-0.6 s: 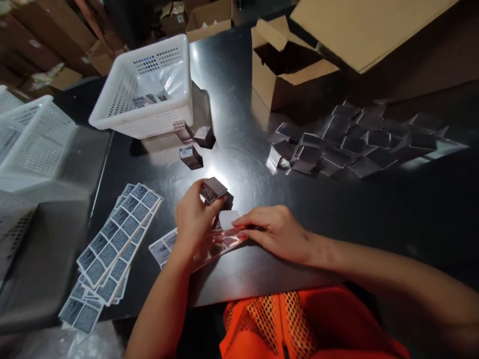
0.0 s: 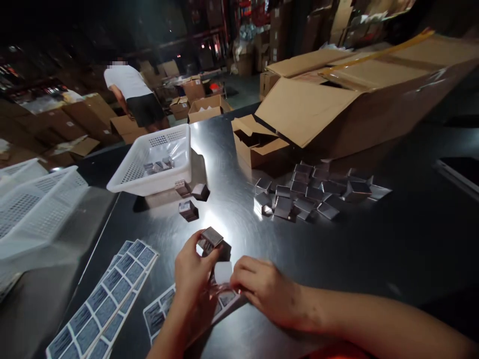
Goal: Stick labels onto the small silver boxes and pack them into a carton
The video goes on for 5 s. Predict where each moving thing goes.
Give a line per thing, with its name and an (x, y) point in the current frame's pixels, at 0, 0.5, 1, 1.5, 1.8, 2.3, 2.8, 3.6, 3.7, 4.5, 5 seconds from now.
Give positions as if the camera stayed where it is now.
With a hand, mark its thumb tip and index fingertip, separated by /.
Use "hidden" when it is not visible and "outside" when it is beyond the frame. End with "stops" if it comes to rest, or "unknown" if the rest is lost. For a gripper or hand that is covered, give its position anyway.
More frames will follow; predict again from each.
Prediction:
small silver box: (211, 240) (217, 237) (239, 259) (239, 258) (239, 259) (239, 258) (241, 261) (235, 254) (239, 231) (264, 202) (264, 202)
partly used label sheet: (201, 304) (209, 295) (209, 295) (209, 295) (209, 295) (209, 295) (209, 295) (209, 295) (209, 295) (240, 274) (220, 283)
dark square label: hidden (235, 276) (240, 258) (239, 257) (239, 257) (238, 257) (242, 262) (235, 257) hidden hidden hidden
left hand: (216, 244)/(208, 234) (219, 247)/(209, 227) (232, 268)/(232, 242) (234, 267)/(232, 241) (233, 268)/(232, 242) (231, 268)/(232, 242) (235, 269)/(233, 245) (230, 260)/(230, 238) (228, 255)/(224, 231) unknown
right hand: (237, 281)/(233, 290) (249, 271)/(250, 265) (240, 248)/(250, 224) (239, 248)/(252, 225) (239, 249)/(251, 225) (238, 250)/(251, 225) (240, 255)/(250, 227) (234, 261)/(230, 232) (240, 241)/(236, 222) (229, 266)/(225, 249) (235, 266)/(228, 251)

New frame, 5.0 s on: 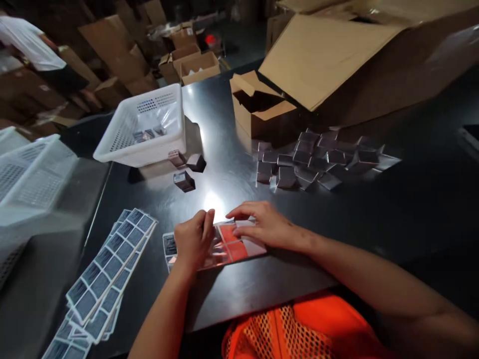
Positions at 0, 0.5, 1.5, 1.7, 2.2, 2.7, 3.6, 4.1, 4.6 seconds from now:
small silver box: (183, 181) (183, 181) (233, 214) (237, 219) (242, 224) (242, 224) (210, 205) (218, 207) (242, 230)
partly used label sheet: (217, 245) (201, 247) (223, 264) (223, 264) (223, 264) (223, 264) (207, 253) (235, 280) (235, 280)
dark square label: (228, 232) (223, 252) (267, 180) (252, 209) (242, 223) (242, 225) (210, 202) hidden hidden
dark square label: hidden hidden (240, 278) (240, 278) (240, 278) (240, 278) (234, 246) (239, 236) (247, 227)
left hand: (208, 210)/(205, 228) (205, 206)/(204, 220) (230, 224)/(223, 203) (231, 226)/(228, 206) (236, 231)/(233, 209) (237, 230)/(233, 210) (216, 211)/(201, 197) (222, 214)/(210, 197) (237, 241)/(232, 215)
right hand: (232, 231)/(225, 218) (230, 243)/(227, 246) (260, 205)/(264, 194) (257, 202)/(259, 195) (246, 220)/(250, 186) (245, 218)/(251, 189) (238, 238)/(232, 237) (253, 233)/(254, 239) (250, 220)/(255, 187)

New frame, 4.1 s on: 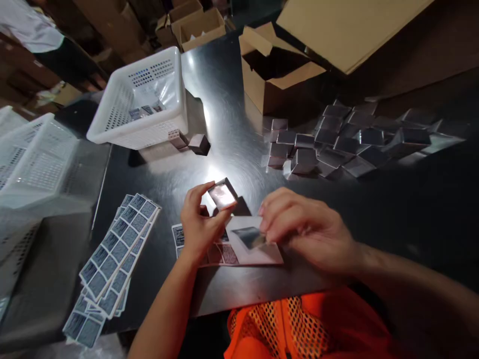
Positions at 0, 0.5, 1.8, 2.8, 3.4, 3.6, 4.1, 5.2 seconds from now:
small silver box: (223, 195) (251, 222) (249, 221) (275, 164) stops
partly used label sheet: (227, 242) (227, 242) (227, 242) (196, 270) (233, 250) (232, 254) (221, 257) (252, 305)
dark square label: (249, 237) (259, 224) (252, 223) hidden hidden hidden hidden hidden
left hand: (228, 204)/(215, 186) (245, 235)/(240, 206) (249, 233)/(242, 205) (208, 204)/(208, 186) (206, 200)/(212, 197) (209, 204)/(215, 197) (208, 200)/(215, 197) (213, 197)/(219, 201)
right hand: (269, 237)/(269, 244) (263, 217)/(269, 175) (260, 215)/(270, 180) (224, 236)/(208, 202) (242, 220)/(235, 206) (236, 226)/(233, 217) (233, 222)/(233, 219) (203, 136)/(204, 120)

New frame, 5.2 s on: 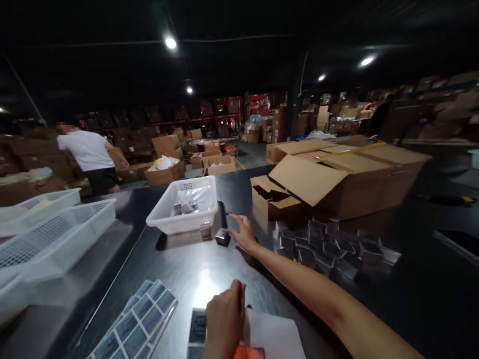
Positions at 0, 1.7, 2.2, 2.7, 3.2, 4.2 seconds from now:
small silver box: (222, 236) (259, 305) (258, 296) (265, 291) (263, 302) (275, 307)
dark square label: hidden (264, 265) (282, 272) (284, 263) (285, 255) (280, 300)
left hand: (236, 287)/(238, 294) (255, 306)/(246, 285) (264, 305)/(252, 279) (273, 311)/(247, 269) (265, 307)/(256, 280) (271, 319)/(265, 289)
right hand: (228, 229)/(230, 219) (276, 322)/(273, 272) (292, 270)/(291, 266) (276, 298)/(279, 246) (292, 268)/(292, 259) (284, 291)/(282, 262)

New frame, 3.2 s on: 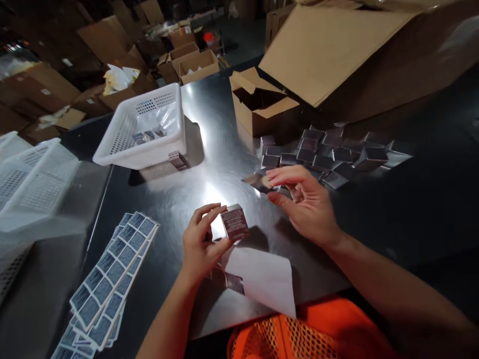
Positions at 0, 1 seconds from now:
small silver box: (235, 223) (246, 228)
dark square label: (258, 182) (247, 228)
left hand: (235, 230)/(225, 208) (240, 237)/(236, 215)
right hand: (265, 197)/(267, 186) (252, 221)/(257, 187)

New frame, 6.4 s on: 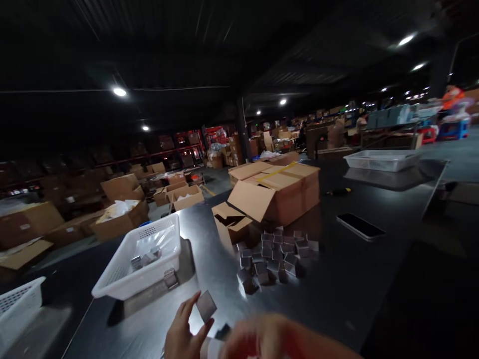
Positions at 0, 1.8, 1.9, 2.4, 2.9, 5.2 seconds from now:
small silver box: (206, 305) hidden (181, 317) (180, 317) (182, 318) (204, 318)
right hand: outside outside outside outside outside (220, 299)/(225, 300)

